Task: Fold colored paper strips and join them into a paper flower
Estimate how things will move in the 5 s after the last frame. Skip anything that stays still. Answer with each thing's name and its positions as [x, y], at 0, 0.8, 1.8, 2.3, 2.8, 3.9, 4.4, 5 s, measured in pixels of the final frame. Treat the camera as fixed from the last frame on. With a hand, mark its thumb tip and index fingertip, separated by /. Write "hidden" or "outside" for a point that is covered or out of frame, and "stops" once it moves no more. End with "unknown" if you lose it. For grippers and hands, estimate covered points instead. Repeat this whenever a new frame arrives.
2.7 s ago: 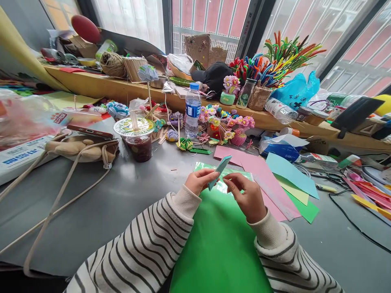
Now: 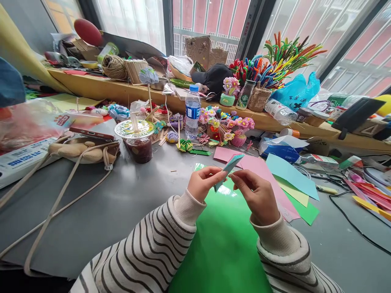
bundle of folded blue and pink paper strips: [227, 171] [230, 169] [245, 182] [249, 186] [245, 182] [251, 186] [247, 184] [247, 179]
left hand: [228, 173]/[225, 172] [229, 176]/[226, 174] [238, 191]/[243, 185] [242, 193]/[248, 187] [243, 192]/[241, 191] [243, 189]/[241, 201] [237, 178]/[242, 189] [239, 190]/[235, 173]
right hand: [232, 177]/[231, 180] [232, 179]/[229, 177] [242, 192]/[234, 191] [244, 191]/[239, 182] [244, 187]/[236, 185] [245, 193]/[237, 193] [242, 191]/[236, 187] [245, 185]/[240, 183]

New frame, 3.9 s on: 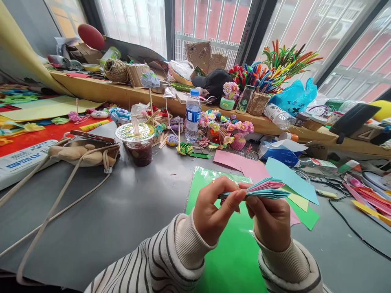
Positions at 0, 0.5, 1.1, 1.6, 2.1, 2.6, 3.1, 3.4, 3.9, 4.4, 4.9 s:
bundle of folded blue and pink paper strips: [252, 190] [247, 189] [248, 184] [251, 182] [251, 181] [251, 181] [249, 180] [248, 179] [244, 177] [241, 181] [230, 177]
left hand: [244, 194]/[242, 206] [238, 183]/[243, 194] [240, 195]/[236, 177] [238, 197]/[247, 180] [242, 192]/[249, 174] [244, 188]/[246, 176] [245, 185]/[249, 177] [244, 183]/[248, 174] [240, 179]/[241, 187] [233, 178]/[232, 189] [224, 174]/[226, 185]
right hand: [246, 198]/[238, 197] [242, 195]/[237, 192] [245, 189]/[240, 188] [247, 189]/[243, 181] [249, 187]/[245, 174] [248, 186]/[246, 173] [246, 185]/[244, 172] [245, 185]/[244, 172] [236, 186]/[235, 172] [235, 189]/[232, 173] [236, 199]/[228, 187]

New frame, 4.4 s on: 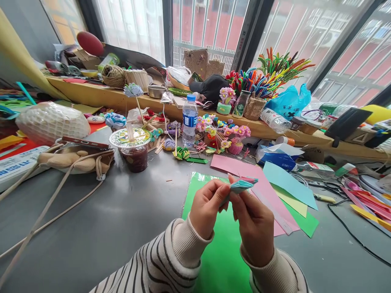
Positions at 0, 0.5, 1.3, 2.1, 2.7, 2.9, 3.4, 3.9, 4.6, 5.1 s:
bundle of folded blue and pink paper strips: [237, 187] [225, 184] [205, 170] [212, 178] [216, 185] [217, 186] [215, 186] [212, 182] [210, 188] [209, 189]
thin white wire: hidden [226, 201] [228, 212] [227, 213] [224, 232] [224, 234] [217, 232] [211, 230] [209, 235] [207, 235]
left hand: [228, 184]/[228, 196] [219, 182]/[222, 192] [206, 165]/[210, 169] [214, 173]/[211, 184] [220, 178]/[214, 189] [220, 178]/[213, 190] [217, 179]/[211, 189] [215, 177]/[214, 187] [216, 180]/[209, 192] [216, 181]/[209, 193]
right hand: [231, 196]/[228, 179] [232, 207]/[224, 194] [260, 239]/[248, 208] [224, 185]/[224, 184] [215, 179]/[218, 183] [216, 180]/[218, 183] [216, 179]/[216, 183] [219, 183]/[213, 177] [213, 190]/[212, 183] [212, 193]/[212, 183]

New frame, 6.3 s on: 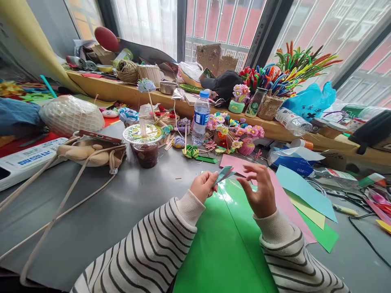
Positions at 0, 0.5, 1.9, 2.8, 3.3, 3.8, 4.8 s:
bundle of folded blue and pink paper strips: [222, 175] [224, 174] [224, 177] [220, 172] [218, 169] [221, 173] [232, 189]
thin white wire: [237, 228] [240, 226] [265, 198] [220, 187] [224, 187] [224, 188] hidden
left hand: [221, 171]/[215, 184] [221, 172]/[216, 183] [224, 174]/[218, 184] [217, 170]/[217, 175] [214, 170]/[212, 171] [218, 174]/[216, 172] [231, 196]/[233, 182]
right hand: [237, 179]/[240, 167] [222, 189]/[229, 182] [226, 187]/[224, 190] [226, 189]/[223, 193] [233, 187]/[231, 191] [229, 193]/[230, 197] [241, 193]/[238, 181]

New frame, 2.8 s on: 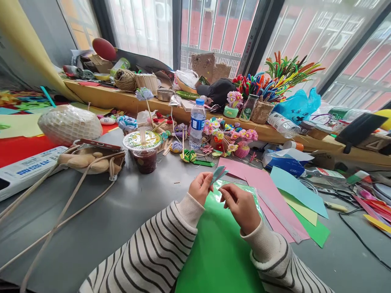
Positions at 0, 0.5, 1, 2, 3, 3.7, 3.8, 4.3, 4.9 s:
bundle of folded blue and pink paper strips: [217, 175] [215, 172] [218, 175] [229, 191] [220, 205] [214, 204] stops
left hand: [214, 173]/[214, 178] [212, 173]/[210, 174] [215, 177]/[213, 175] [228, 198]/[230, 184] [218, 205]/[219, 204] [208, 207]/[211, 199] [208, 207]/[212, 200] [205, 207]/[215, 201] [207, 208]/[206, 186]
right hand: [223, 191]/[221, 195] [230, 189]/[228, 193] [226, 195]/[227, 199] [237, 194]/[234, 183] [225, 206]/[222, 205] stops

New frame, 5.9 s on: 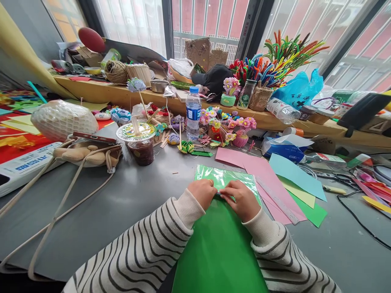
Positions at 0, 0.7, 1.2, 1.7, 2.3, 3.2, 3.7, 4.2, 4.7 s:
bundle of folded blue and pink paper strips: [218, 192] [225, 188] [228, 182] [228, 182] [226, 189] [230, 198] [229, 194] [228, 191] [227, 191]
left hand: [214, 192]/[213, 196] [219, 190]/[222, 189] [220, 186]/[224, 182] [221, 189]/[226, 184] [228, 191]/[227, 188] [229, 200]/[236, 205] [234, 199]/[234, 206] [232, 195]/[232, 204] [231, 192]/[231, 201]
right hand: [222, 193]/[219, 194] [229, 192]/[227, 188] [230, 185]/[231, 177] [231, 183]/[231, 182] [227, 186]/[229, 192] [232, 191]/[227, 194] [230, 192]/[226, 196] [227, 186]/[225, 193] [226, 184]/[227, 192]

